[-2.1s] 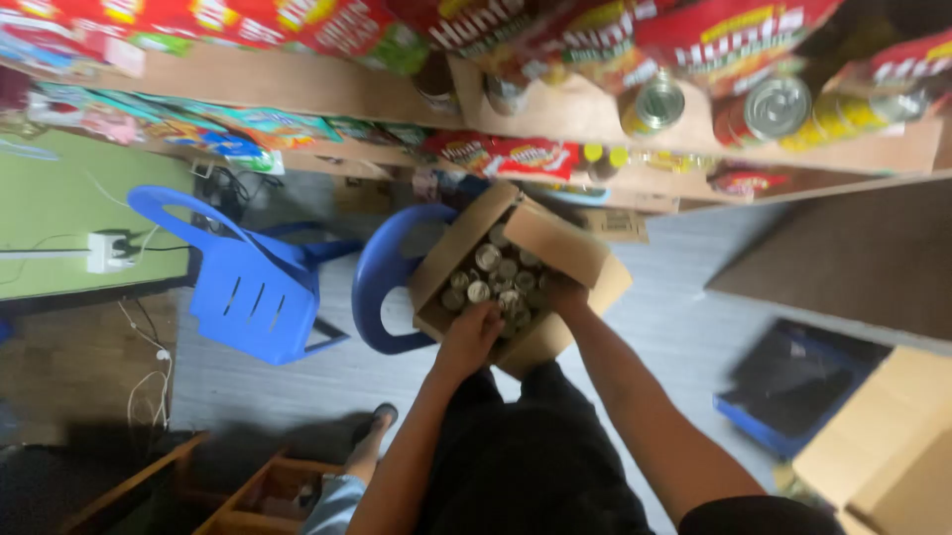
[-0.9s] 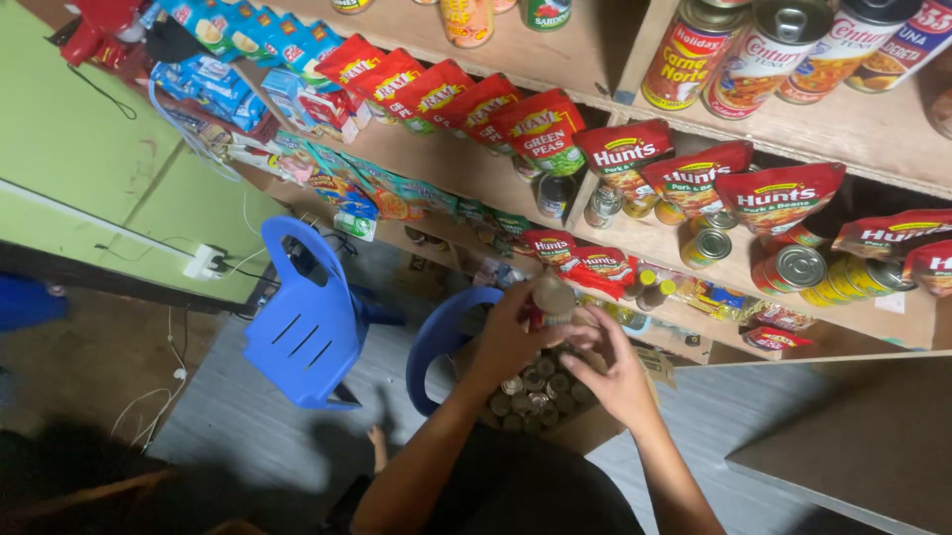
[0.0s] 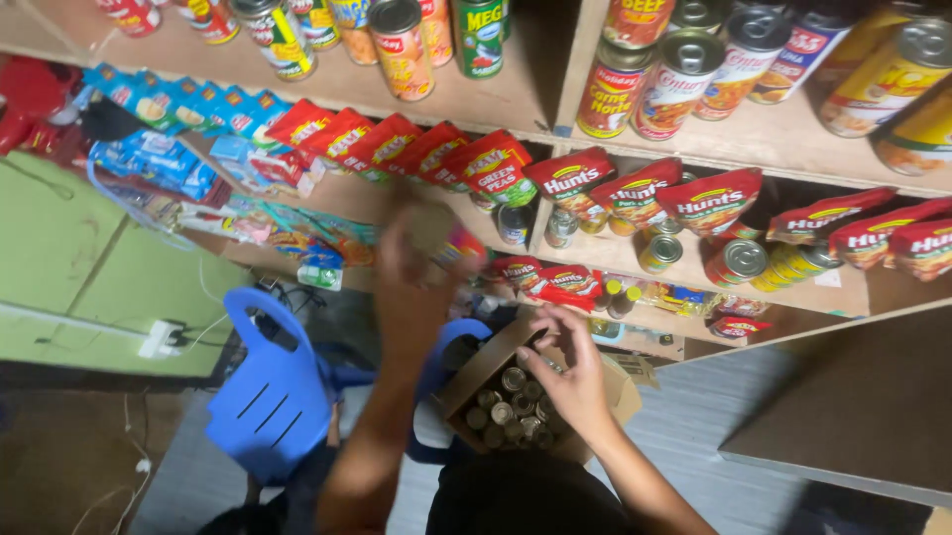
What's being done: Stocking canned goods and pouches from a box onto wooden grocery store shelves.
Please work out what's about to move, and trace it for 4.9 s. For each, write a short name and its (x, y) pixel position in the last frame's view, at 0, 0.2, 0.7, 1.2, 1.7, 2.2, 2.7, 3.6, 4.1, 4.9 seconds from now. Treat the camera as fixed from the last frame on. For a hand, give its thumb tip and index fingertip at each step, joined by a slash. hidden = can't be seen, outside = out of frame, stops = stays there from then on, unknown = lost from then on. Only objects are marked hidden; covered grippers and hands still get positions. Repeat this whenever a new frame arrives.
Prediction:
purple and orange Bingo can: (443, 242) (343, 110) (364, 44) (361, 61) stops
small yellow can with green logo: hidden hidden hidden hidden hidden hidden hidden (652, 353) (644, 353) (683, 264)
left hand: (473, 260)/(421, 209) (373, 135)/(300, 76) (384, 66)/(318, 3) (411, 96)/(332, 46) (525, 376)/(523, 364) (509, 421)/(510, 407) (518, 407)/(524, 385) (657, 384)/(663, 309) (645, 387)/(647, 323) (607, 362)/(615, 330)
right hand: (522, 353)/(549, 308) (515, 355)/(532, 317) (509, 355)/(523, 320) (542, 375)/(551, 354) (540, 448)/(547, 441) (532, 442)/(534, 421) (529, 425)/(546, 396) (659, 363)/(666, 333) (642, 367)/(646, 343) (682, 257)/(713, 244)

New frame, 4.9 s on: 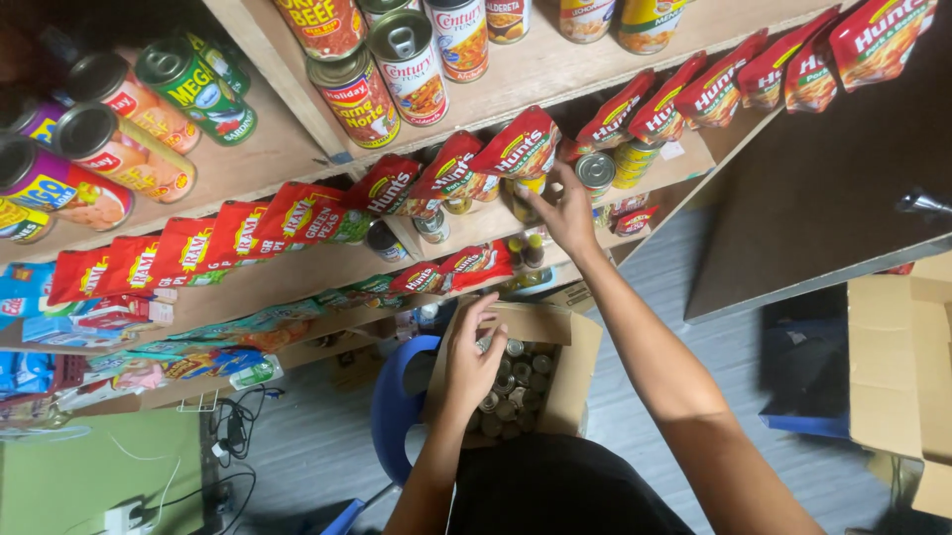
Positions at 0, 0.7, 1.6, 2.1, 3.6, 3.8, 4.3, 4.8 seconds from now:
small yellow can with green logo: (527, 195) (521, 195) (529, 231) (535, 194) hidden hidden hidden hidden
left hand: (504, 328)/(495, 295) (492, 337)/(485, 309) (529, 273)/(499, 211) (510, 257)/(494, 217) (482, 375)/(478, 361) (477, 395)/(475, 377) (468, 407)/(464, 392) (468, 410)/(464, 392)
right hand: (521, 191)/(541, 162) (511, 194)/(534, 155) (543, 236)/(524, 201) (528, 215)/(543, 173) (518, 382)/(517, 374) (513, 375)/(515, 359) (504, 346)/(508, 333) (486, 356)/(501, 342)

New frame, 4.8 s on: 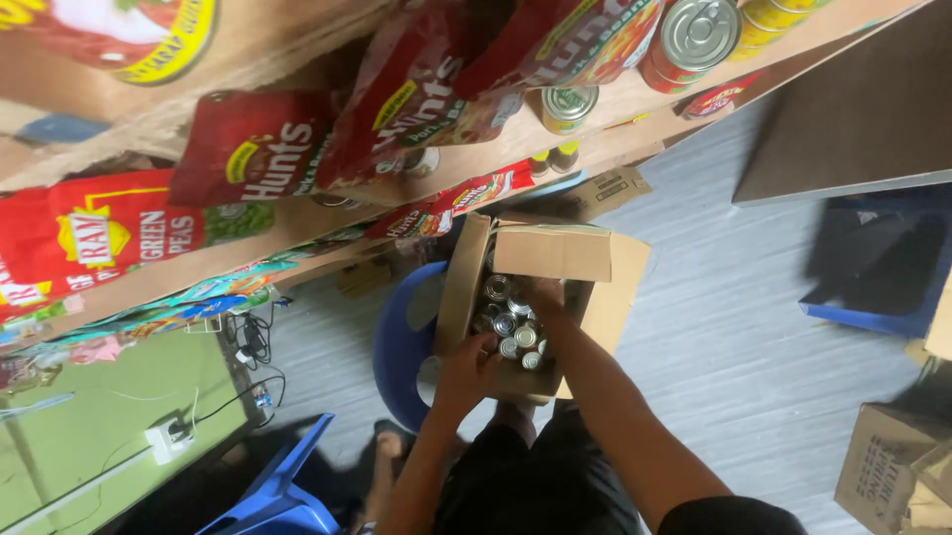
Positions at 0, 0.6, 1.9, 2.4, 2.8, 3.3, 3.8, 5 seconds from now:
orange Argentina can: hidden hidden (493, 305) (574, 308) (622, 278) (772, 157) outside hidden
left hand: (497, 357)/(493, 336) (503, 356)/(498, 329) (510, 394)/(460, 212) (606, 381)/(556, 221) (645, 329)/(610, 209) (622, 298)/(604, 223) (591, 318)/(575, 271) (537, 316)/(530, 301)
right hand: (515, 280)/(532, 263) (530, 291)/(554, 265) (498, 379)/(543, 214) (570, 384)/(621, 264) (597, 360)/(672, 244) (727, 192)/(835, 121) outside (686, 245)/(684, 242)

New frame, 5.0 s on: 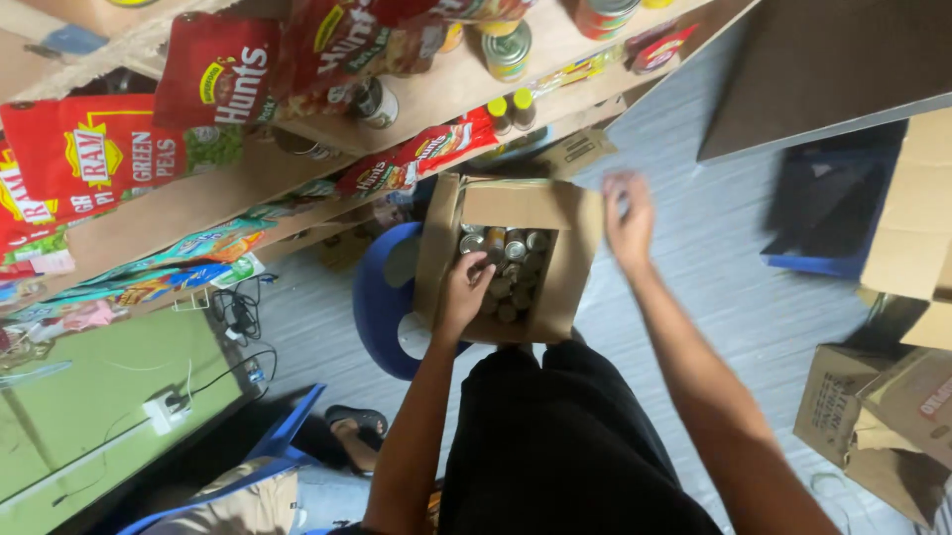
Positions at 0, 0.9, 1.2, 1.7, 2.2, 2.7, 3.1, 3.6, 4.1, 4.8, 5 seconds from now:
yellow and blue labelled can: hidden (485, 256) (519, 285) (572, 240) (579, 223) (584, 209) (585, 208) (546, 228) (531, 237) (532, 212) (554, 197)
left hand: (492, 268)/(485, 255) (489, 270)/(474, 251) (498, 302)/(501, 270) (565, 253)/(553, 206) (572, 237)/(561, 180) (587, 232)/(563, 166) (587, 228)/(563, 161) (549, 252)/(518, 191) (535, 261)/(503, 205) (539, 237)/(501, 175) (564, 224)/(531, 159)
right hand: (611, 187)/(609, 184) (555, 305)/(555, 297) (549, 274)/(539, 259) (568, 279)/(589, 234) (584, 264)/(603, 213) (591, 252)/(608, 201) (651, 160)/(654, 135) outside outside (667, 36)/(677, 21) (572, 238)/(577, 182)

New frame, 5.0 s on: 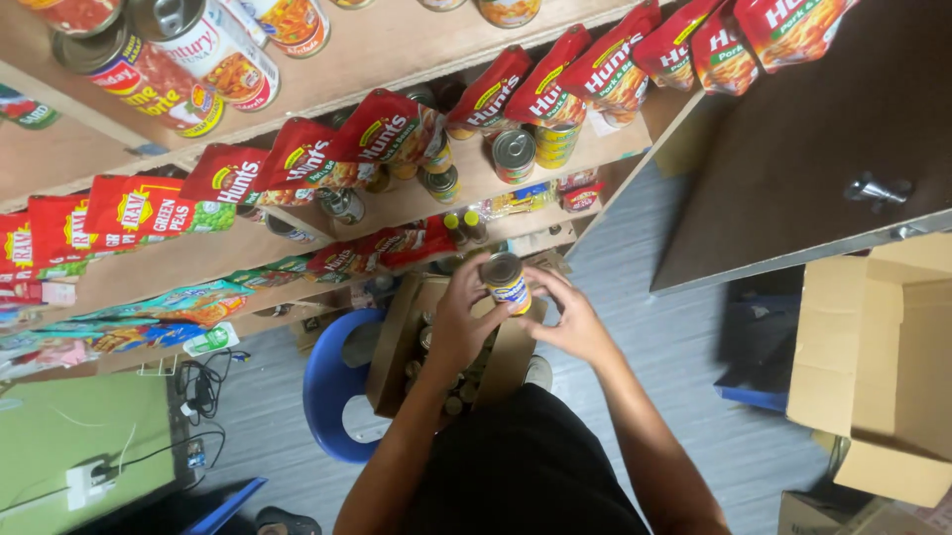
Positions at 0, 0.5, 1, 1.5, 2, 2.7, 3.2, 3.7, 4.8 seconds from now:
yellow and blue labelled can: (506, 285) (588, 183) (584, 126) (582, 124) hidden hidden hidden hidden hidden
left hand: (513, 306)/(488, 255) (498, 299)/(486, 261) (471, 322)/(462, 294) (467, 328)/(460, 301) (453, 339)/(447, 320) (438, 393)/(429, 387) (441, 373)/(423, 383) (427, 365)/(411, 382) (455, 322)/(443, 289)
right hand: (521, 319)/(524, 275) (580, 203)/(604, 172) (574, 151)/(605, 124) (574, 129)/(595, 112) (588, 164)/(598, 147) (492, 400)/(489, 391) (501, 413)/(499, 401) (491, 388)/(486, 379) (498, 342)/(494, 302)

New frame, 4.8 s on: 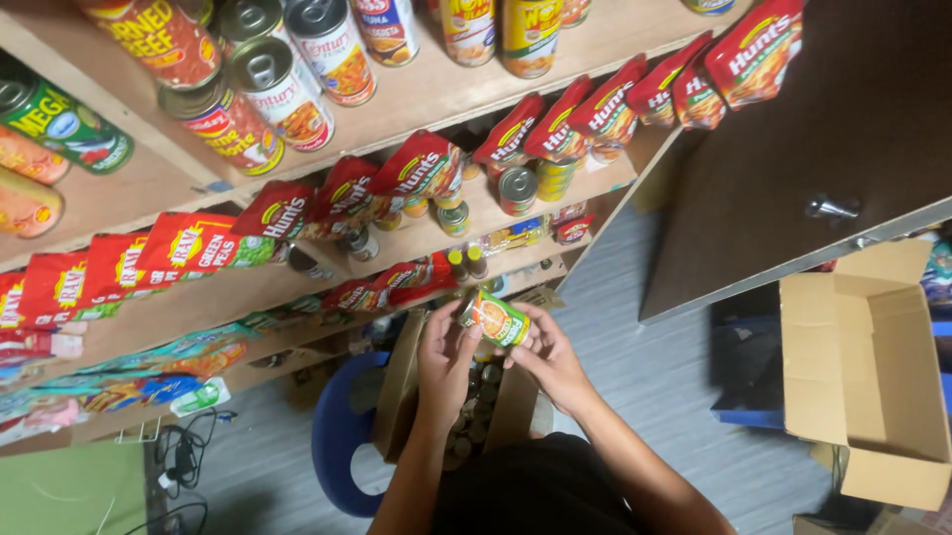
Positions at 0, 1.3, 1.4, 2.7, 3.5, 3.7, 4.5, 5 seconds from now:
green Fresca tuna can: (495, 320) (540, 292) (540, 293) (586, 22) hidden hidden hidden hidden
left hand: (477, 328)/(464, 299) (544, 342)/(508, 300) (543, 342)/(507, 301) (492, 343)/(478, 316) (450, 370)/(442, 355) (440, 392)/(433, 383) (471, 421)/(461, 412) (437, 398)/(432, 381)
right hand: (515, 346)/(509, 311) (552, 316)/(565, 254) (552, 316)/(563, 257) (573, 64)/outside (515, 322)/(513, 308) (497, 394)/(492, 382) (496, 422)/(496, 413) (499, 404)/(495, 401)

